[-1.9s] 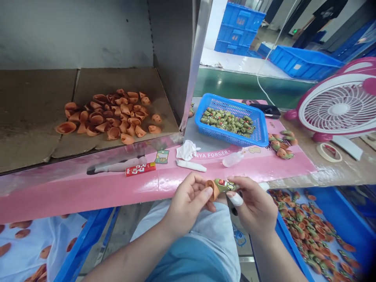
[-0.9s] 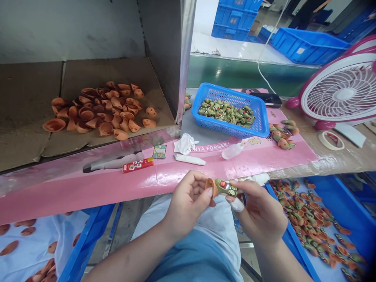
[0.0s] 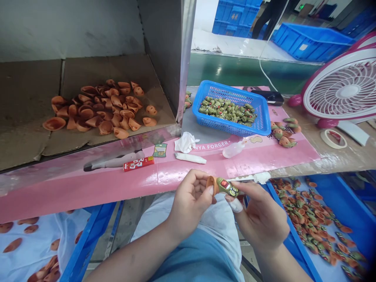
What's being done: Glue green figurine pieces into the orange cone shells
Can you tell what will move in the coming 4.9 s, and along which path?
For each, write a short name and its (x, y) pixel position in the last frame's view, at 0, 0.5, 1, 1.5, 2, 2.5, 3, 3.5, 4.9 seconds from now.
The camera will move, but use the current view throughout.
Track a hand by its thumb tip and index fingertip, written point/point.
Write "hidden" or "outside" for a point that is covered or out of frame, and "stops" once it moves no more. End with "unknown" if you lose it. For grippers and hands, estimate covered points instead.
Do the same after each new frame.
green figurine with orange shell attached: (223, 186) (223, 186) (223, 186) (223, 185) (222, 185) (221, 187) (219, 193) (217, 197) (215, 192)
left hand: (217, 187)/(212, 182) (214, 186)/(211, 182) (216, 184)/(212, 182) (216, 183)/(212, 181) (214, 180)/(211, 181) (212, 182)/(211, 182) (216, 193)/(212, 184) (215, 209)/(213, 186) (206, 185)/(215, 190)
right hand: (228, 200)/(234, 184) (228, 200)/(232, 186) (228, 199)/(233, 185) (228, 196)/(232, 183) (228, 195)/(229, 180) (227, 200)/(228, 183) (226, 206)/(227, 190) (225, 210)/(225, 194) (229, 207)/(226, 194)

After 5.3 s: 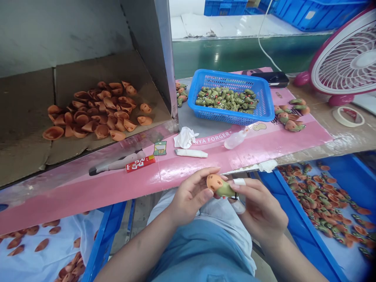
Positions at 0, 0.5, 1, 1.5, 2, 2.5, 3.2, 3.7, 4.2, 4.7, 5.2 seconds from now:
green figurine with orange shell attached: (220, 186) (271, 142) (245, 129) stops
left hand: (214, 190)/(220, 170) (194, 181)/(202, 165) (196, 185)/(202, 177) (176, 188)/(183, 177) (143, 121)/(143, 119) (83, 109)/(102, 106) (134, 106)/(131, 98) (128, 102)/(125, 100) (139, 105)/(135, 87) (136, 102)/(129, 92) (129, 102)/(123, 93)
right hand: (233, 200)/(234, 186) (272, 153)/(273, 144) (243, 131)/(244, 128) (254, 144)/(255, 135) (224, 148)/(230, 141) stops

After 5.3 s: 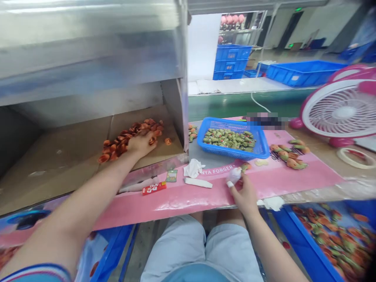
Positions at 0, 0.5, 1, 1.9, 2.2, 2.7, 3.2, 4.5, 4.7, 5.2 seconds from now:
white wrapped stick tool: (199, 183) (199, 183) (199, 183) (199, 183) (199, 183) (199, 183) (202, 172) (189, 151) (191, 154) (191, 154)
crumpled white tissue: (193, 168) (193, 168) (193, 168) (193, 168) (193, 168) (193, 168) (193, 168) (193, 168) (206, 161) (206, 171)
handful of orange cone shells: (152, 139) (145, 139) (145, 139) (145, 141) (137, 137) (190, 190) (179, 183) (179, 178) stops
left hand: (155, 141)/(153, 135) (151, 141)/(144, 134) (151, 141)/(144, 134) (151, 142)/(143, 136) (144, 138)/(138, 132) (195, 190)/(195, 189) (182, 183)/(182, 181) (178, 181)/(180, 171) (183, 180)/(190, 168) (176, 180)/(176, 173)
right hand: (229, 182)/(235, 174) (240, 175)/(247, 168) (249, 170)/(249, 167) (248, 167)/(251, 160) (252, 182)/(259, 172) (226, 180)/(237, 168) (208, 179)/(206, 173) (195, 159)/(200, 156) (203, 168)/(203, 164) unknown

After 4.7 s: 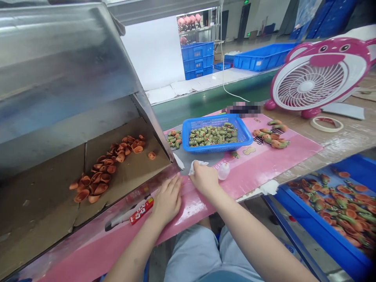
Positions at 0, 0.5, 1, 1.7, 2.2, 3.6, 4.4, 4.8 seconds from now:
clear plastic glue bottle: (223, 171) (223, 171) (223, 171) (264, 203) hidden (265, 244) (263, 243) (264, 241)
crumpled white tissue: (197, 166) (198, 177) stops
orange cone shell: hidden hidden (183, 187) (210, 215) (217, 221) (219, 222) (213, 218) (214, 219)
left hand: (178, 194)/(182, 179) (169, 197)/(169, 188) (186, 191)/(184, 193) (213, 210)/(209, 207) (218, 215)/(216, 213) (219, 217)/(219, 214) (214, 214)/(212, 211) (215, 214)/(213, 211)

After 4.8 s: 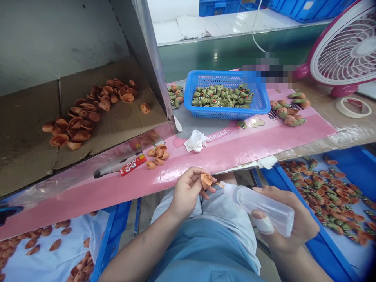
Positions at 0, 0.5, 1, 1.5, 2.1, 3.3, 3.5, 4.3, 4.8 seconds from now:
clear plastic glue bottle: (261, 208) (262, 209) (254, 208) (255, 208) (257, 208) (220, 134) stops
orange cone shell: (207, 181) (207, 182) (208, 183) (207, 182) (207, 182) (187, 169) (183, 167) (187, 169) (195, 171)
green figurine piece: hidden hidden hidden hidden hidden hidden hidden (234, 100) (204, 164)
right hand: (250, 210)/(263, 191) (248, 210)/(264, 192) (243, 212)/(254, 191) (245, 211)/(254, 193) (246, 210)/(255, 192) (247, 113)/(243, 105) (229, 96)/(230, 97) (231, 93)/(234, 92) (215, 170)/(202, 163)

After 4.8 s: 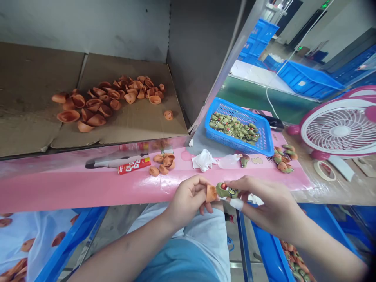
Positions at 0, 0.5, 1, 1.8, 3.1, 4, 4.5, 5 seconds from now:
orange cone shell: (211, 193) (210, 196) (210, 201) (213, 199) (215, 203) (215, 217) (219, 220) (221, 237)
green figurine piece: (227, 190) (220, 197) (219, 203) (227, 199) (229, 204) (231, 213) (233, 215) (240, 243)
left hand: (214, 191)/(213, 190) (211, 193)/(213, 192) (209, 198)/(212, 199) (214, 196)/(217, 195) (218, 198)/(218, 202) (218, 200)/(213, 224) (218, 204)/(209, 228) (231, 245)/(216, 248)
right hand: (235, 200)/(227, 189) (231, 204)/(219, 195) (231, 209)/(217, 200) (234, 207)/(228, 196) (235, 213)/(229, 203) (237, 224)/(233, 213) (231, 225)/(239, 229) (247, 264)/(242, 251)

